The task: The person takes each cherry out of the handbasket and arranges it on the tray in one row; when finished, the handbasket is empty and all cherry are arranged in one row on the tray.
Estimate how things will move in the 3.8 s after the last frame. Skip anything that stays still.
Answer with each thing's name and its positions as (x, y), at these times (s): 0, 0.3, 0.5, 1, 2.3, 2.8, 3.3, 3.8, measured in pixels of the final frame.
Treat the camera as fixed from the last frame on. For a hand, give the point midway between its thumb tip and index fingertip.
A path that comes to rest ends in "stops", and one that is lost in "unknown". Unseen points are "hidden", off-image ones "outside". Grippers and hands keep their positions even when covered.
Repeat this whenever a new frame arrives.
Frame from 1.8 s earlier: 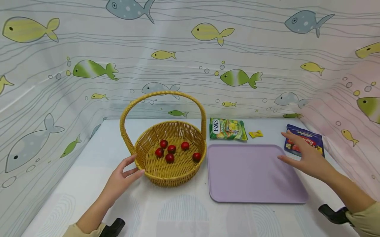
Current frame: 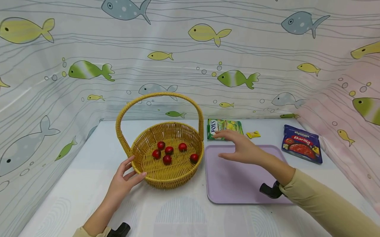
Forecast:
right hand: (212, 147) (204, 146) (197, 146) (178, 146) (151, 140) (156, 145) (156, 149) (156, 152)

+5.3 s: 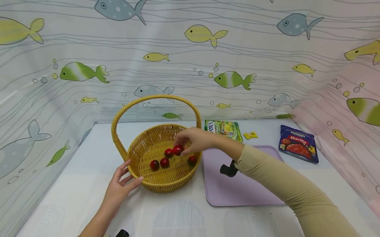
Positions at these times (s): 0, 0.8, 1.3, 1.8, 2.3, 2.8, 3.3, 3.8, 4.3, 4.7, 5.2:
red cherry: (178, 151) (209, 158) (220, 165) (218, 169) stops
right hand: (174, 153) (205, 162) (217, 168) (216, 172) (216, 168) (211, 153) (195, 148) (179, 148) (166, 145) (158, 145) (158, 149)

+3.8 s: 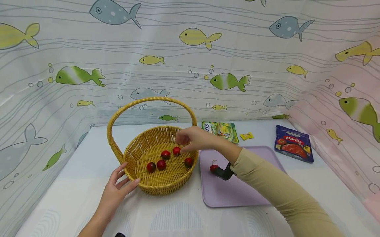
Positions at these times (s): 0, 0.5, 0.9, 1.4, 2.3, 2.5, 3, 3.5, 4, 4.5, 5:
red cherry: (166, 155) (166, 155) (166, 155) (166, 155) (161, 152) (161, 151) (170, 157) (185, 161) (203, 163) (218, 165) (228, 163)
right hand: (174, 149) (162, 147) (154, 146) (155, 151) (156, 155) (157, 154) (166, 161) (181, 166) (197, 169) (212, 171) (222, 169)

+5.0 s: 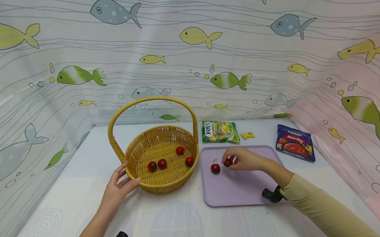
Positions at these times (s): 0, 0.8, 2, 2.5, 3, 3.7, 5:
right hand: (223, 168) (222, 171) (213, 159) (194, 155) (178, 155) (155, 155) (148, 167)

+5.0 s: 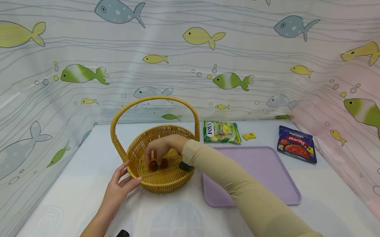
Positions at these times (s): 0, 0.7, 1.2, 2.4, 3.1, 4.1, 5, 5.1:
red cherry: (153, 165) (153, 162) (161, 153) (208, 155) (232, 160) (238, 167) stops
right hand: (149, 166) (150, 166) (157, 156) (202, 160) (225, 164) (233, 169) (235, 154) (234, 152)

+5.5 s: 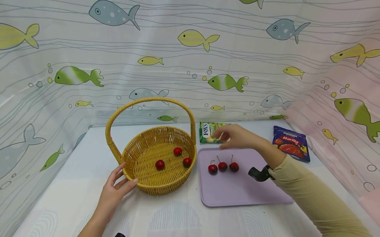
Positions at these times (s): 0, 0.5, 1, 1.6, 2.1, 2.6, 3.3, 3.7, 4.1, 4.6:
red cherry: (160, 165) (160, 165) (160, 165) (160, 165) (160, 165) (159, 165) (156, 166) (155, 166) (156, 166) (156, 154)
right hand: (213, 145) (194, 144) (173, 146) (152, 151) (151, 157) (155, 164) (152, 167) (150, 166) (153, 168) (152, 157)

